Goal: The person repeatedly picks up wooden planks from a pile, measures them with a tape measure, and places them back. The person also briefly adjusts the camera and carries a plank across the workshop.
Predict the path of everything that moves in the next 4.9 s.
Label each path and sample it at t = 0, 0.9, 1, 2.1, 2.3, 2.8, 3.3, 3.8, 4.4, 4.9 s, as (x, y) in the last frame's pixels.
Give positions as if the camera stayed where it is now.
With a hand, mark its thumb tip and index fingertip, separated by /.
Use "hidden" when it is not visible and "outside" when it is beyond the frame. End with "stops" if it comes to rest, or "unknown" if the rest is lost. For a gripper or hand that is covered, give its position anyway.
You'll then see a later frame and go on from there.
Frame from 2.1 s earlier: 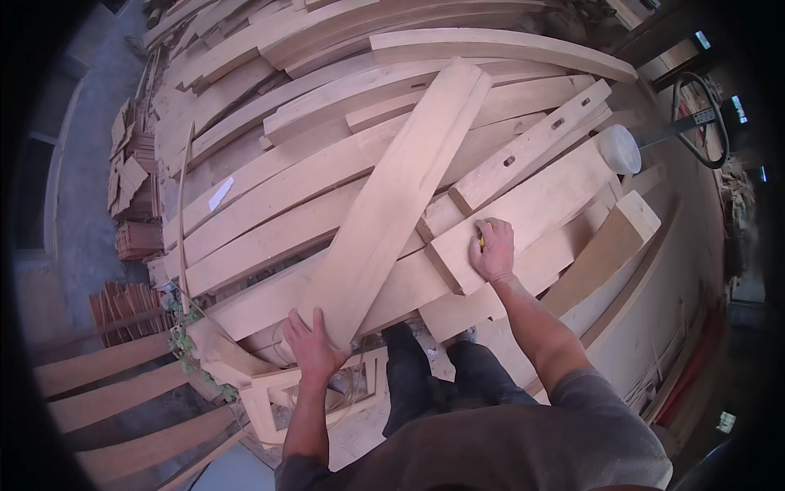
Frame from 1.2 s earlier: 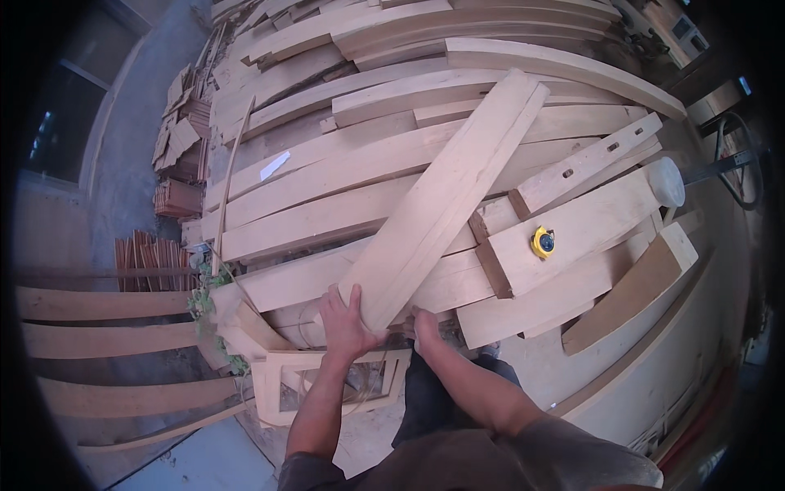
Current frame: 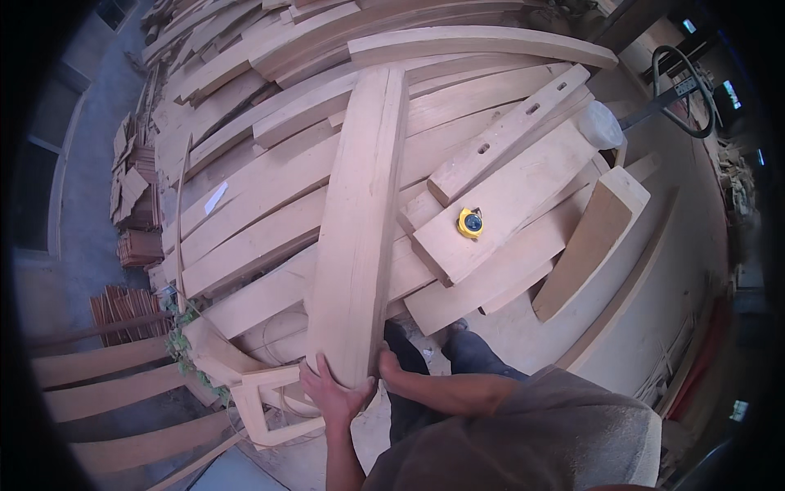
thick curved wooden beam with dark streaks: (358, 221) (317, 275) (317, 279) (341, 275) (336, 272) (353, 284) (347, 297) (351, 286) (363, 259) (363, 259)
left hand: (368, 383)/(318, 356) (341, 404)/(340, 398) (337, 407)/(337, 403) (394, 377)/(405, 368) (384, 374)/(393, 363) (393, 382)/(400, 368) (385, 387)/(391, 372) (380, 388)/(372, 384) (395, 429)/(373, 416) (426, 477)/(409, 473)
right hand: (382, 342)/(372, 348) (409, 365)/(402, 369) (409, 365)/(404, 368) (433, 354)/(438, 332) (433, 352)/(435, 333) (434, 354)/(434, 333) (459, 346)/(453, 340) (536, 417)/(534, 412) (521, 398)/(516, 394) (540, 386)/(535, 378)

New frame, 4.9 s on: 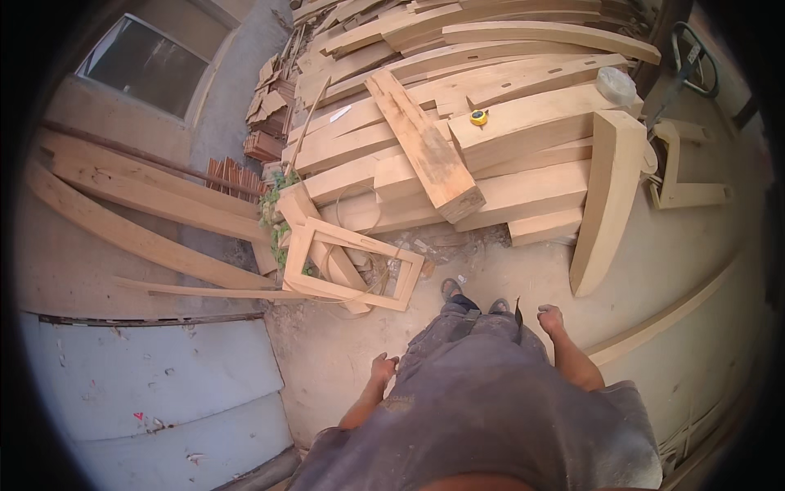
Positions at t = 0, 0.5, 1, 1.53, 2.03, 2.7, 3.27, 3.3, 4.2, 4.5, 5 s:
thick curved wooden beam with dark streaks: (420, 141) (420, 141) (420, 141) (420, 141) (420, 141) (419, 131) (412, 132) (411, 133) (388, 139) (383, 135) (376, 124)
yellow tape measure: (478, 118) (478, 118) (478, 118) (478, 118) (478, 118) (478, 118) (478, 118) (478, 118) (487, 120) (473, 129) (424, 199)
left hand: (397, 359)/(386, 355) (416, 327)/(405, 322) (394, 314)/(389, 314) (396, 311)/(394, 311) (395, 299)/(396, 300) (450, 184)/(426, 192) (429, 185)/(411, 196) (426, 186)/(410, 197) (407, 195)/(403, 196) (399, 190)/(382, 187) (419, 204)/(415, 195)
right hand: (541, 315)/(540, 309) (557, 331)/(554, 327) (550, 299)/(550, 293) (505, 280)/(508, 270) (510, 238)/(516, 236) (502, 196)/(498, 203) (473, 198)/(480, 200) (471, 198)/(479, 200) (488, 128)/(483, 115) (475, 135)/(469, 123) (421, 205)/(423, 198)

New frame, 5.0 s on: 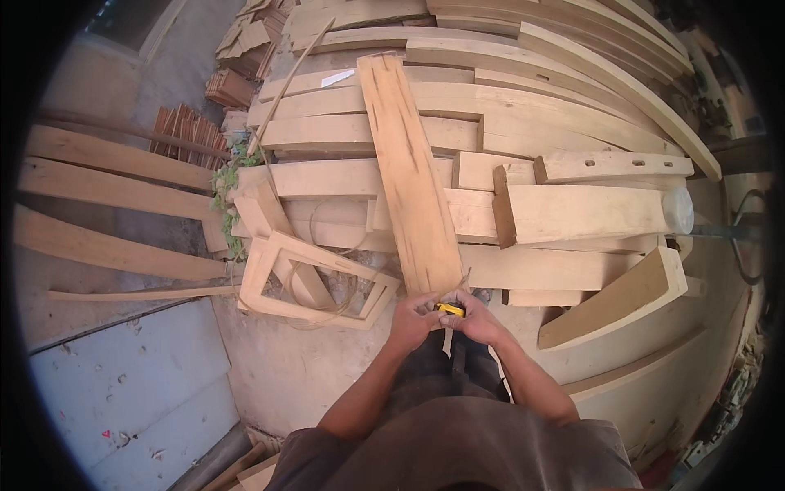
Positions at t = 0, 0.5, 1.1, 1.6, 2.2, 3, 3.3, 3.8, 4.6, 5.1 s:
thick curved wooden beam with dark streaks: (407, 172) (407, 172) (407, 183) (415, 196) (419, 217) (415, 188) (412, 183) (436, 179) (425, 183) (427, 182)
yellow tape measure: (450, 309) (556, 410) (470, 312) (464, 341) (464, 357) (477, 332) (459, 325) (514, 341) (533, 382) (541, 372)
left hand: (442, 315)/(436, 292) (378, 241)/(359, 221) (429, 272)/(393, 258) (429, 270)/(403, 256) (421, 273)/(414, 263) (404, 282)/(420, 279) (395, 279)/(399, 278) (440, 294)/(418, 280) (422, 297)/(414, 272) (449, 302)/(407, 271)
right hand: (445, 319)/(446, 302) (550, 407)/(546, 406) (469, 291)/(461, 298) (463, 320)/(458, 328) (462, 334)/(457, 340) (485, 306)/(478, 313) (466, 300)/(462, 308) (526, 316)/(520, 316) (542, 358)/(536, 359) (550, 347)/(545, 349)

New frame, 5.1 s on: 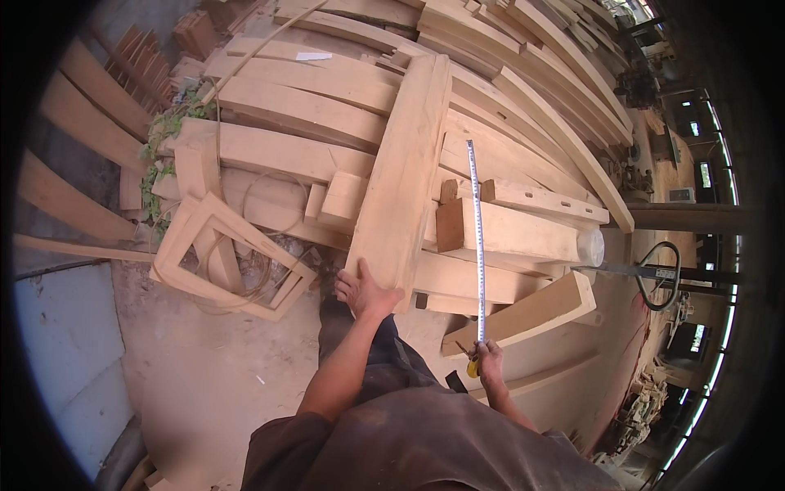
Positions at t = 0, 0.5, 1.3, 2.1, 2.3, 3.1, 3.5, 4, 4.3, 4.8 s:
thick curved wooden beam with dark streaks: (402, 178) (405, 180) (380, 192) (372, 211) stops
yellow tape measure: (473, 366) (468, 367) (454, 388) (420, 436) (402, 459) (348, 462) (327, 479) outside outside (293, 482)
left hand: (399, 294)/(358, 259) (399, 296)/(360, 259) (323, 261)/(323, 258) (270, 384)/(259, 371) (269, 424)/(264, 414) (235, 401)/(232, 382) (254, 409)/(255, 379) unknown
right hand: (481, 343)/(476, 346) (474, 344)/(469, 346) (463, 366)/(458, 367) (431, 418)/(425, 419) (404, 452)/(398, 455) (351, 460)/(349, 459) (326, 480)/(323, 477) outside outside (291, 489)/(291, 490)

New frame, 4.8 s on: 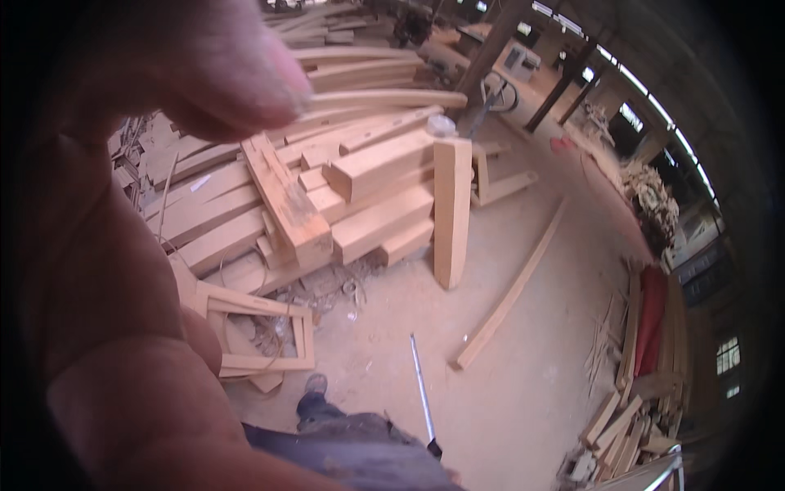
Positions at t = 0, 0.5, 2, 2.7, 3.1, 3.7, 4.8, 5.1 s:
thick curved wooden beam with dark streaks: (285, 194) (285, 194) (260, 188) (255, 179) stops
yellow tape measure: (438, 457) (429, 432) (430, 247) (389, 191) (403, 207) (400, 207) (341, 134) (341, 145)
left hand: (202, 270)/outside (175, 193)/(189, 45) (268, 187)/(253, 186) stops
right hand: (443, 464)/(445, 467) (433, 441)/(431, 445) (430, 244)/(424, 248) (392, 185)/(388, 189) (403, 203)/(400, 209) (398, 203)/(395, 207) (347, 129)/(345, 129) (346, 140)/(344, 141)

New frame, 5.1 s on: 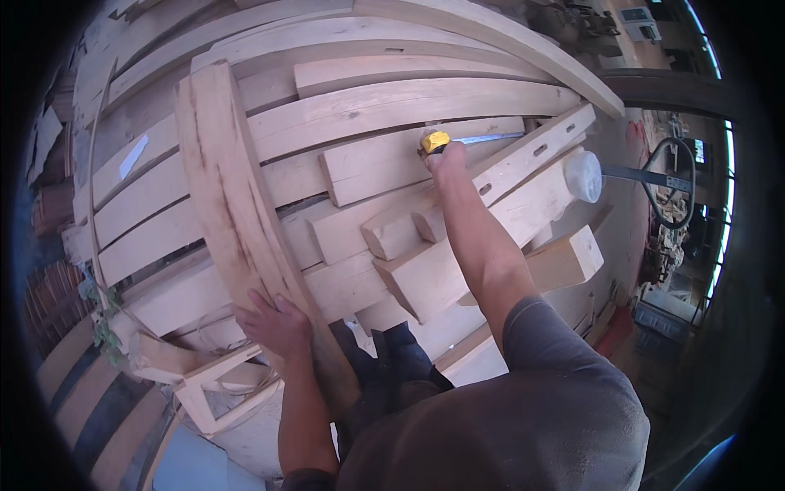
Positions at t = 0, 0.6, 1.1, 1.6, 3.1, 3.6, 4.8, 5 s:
yellow tape measure: (434, 144) (303, 197) (301, 200) (309, 206) (451, 267) (450, 271) stops
wooden plank with three slots: (515, 166) (515, 166) (515, 166) (515, 166) (515, 166) (497, 133) (449, 88) (449, 88)
right hand: (448, 142)/(441, 135) (320, 191)/(317, 188) (319, 193)/(313, 193) (327, 187)/(316, 185) (464, 255)/(459, 257) (458, 261)/(457, 263) (467, 261)/(463, 263) (465, 262)/(462, 262)

